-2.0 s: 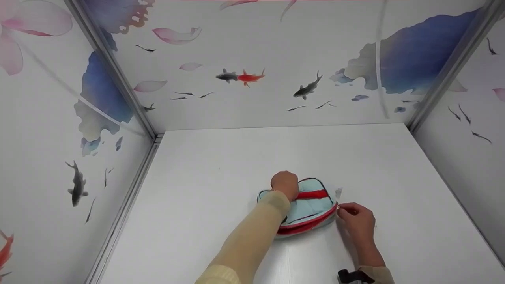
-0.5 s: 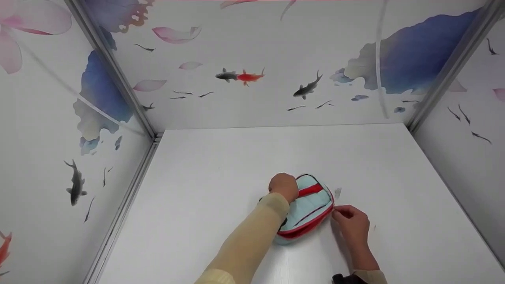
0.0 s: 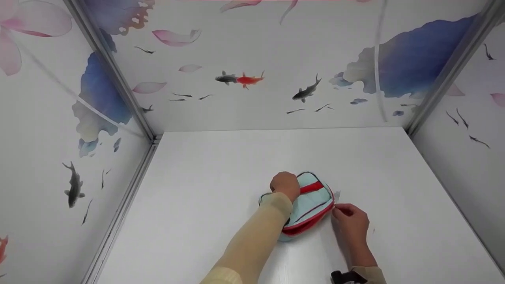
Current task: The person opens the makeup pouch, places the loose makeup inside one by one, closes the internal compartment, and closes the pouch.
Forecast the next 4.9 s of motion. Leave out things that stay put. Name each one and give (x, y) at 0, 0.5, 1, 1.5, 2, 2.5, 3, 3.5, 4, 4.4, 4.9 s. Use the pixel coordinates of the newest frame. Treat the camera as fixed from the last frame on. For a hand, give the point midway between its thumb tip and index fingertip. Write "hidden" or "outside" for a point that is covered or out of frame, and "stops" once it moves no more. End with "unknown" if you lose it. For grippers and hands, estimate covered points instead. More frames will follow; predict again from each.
right hand: (337, 207) (335, 211) (333, 213) (329, 215) (327, 216) (323, 217) (313, 223) (304, 230) (297, 233) (291, 231) (309, 192)

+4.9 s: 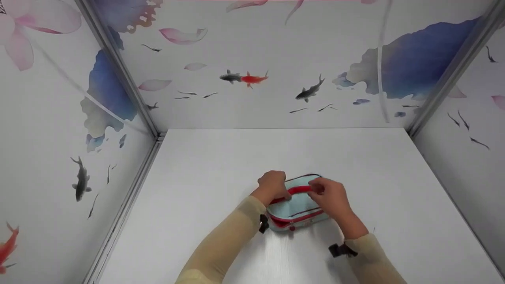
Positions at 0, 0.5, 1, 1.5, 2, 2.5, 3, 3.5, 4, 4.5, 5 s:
left hand: (291, 191) (281, 195) (277, 197) (282, 216) (290, 225) (289, 221) (288, 218) (286, 220) (281, 222) (275, 219) (270, 217)
right hand: (311, 190) (295, 185) stops

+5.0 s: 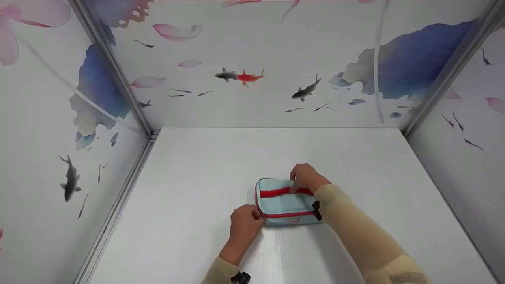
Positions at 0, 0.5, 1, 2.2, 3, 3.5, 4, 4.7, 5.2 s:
left hand: (264, 218) (261, 213) (258, 207) (255, 195) (255, 190) (256, 187) (256, 185) (258, 182) (261, 179)

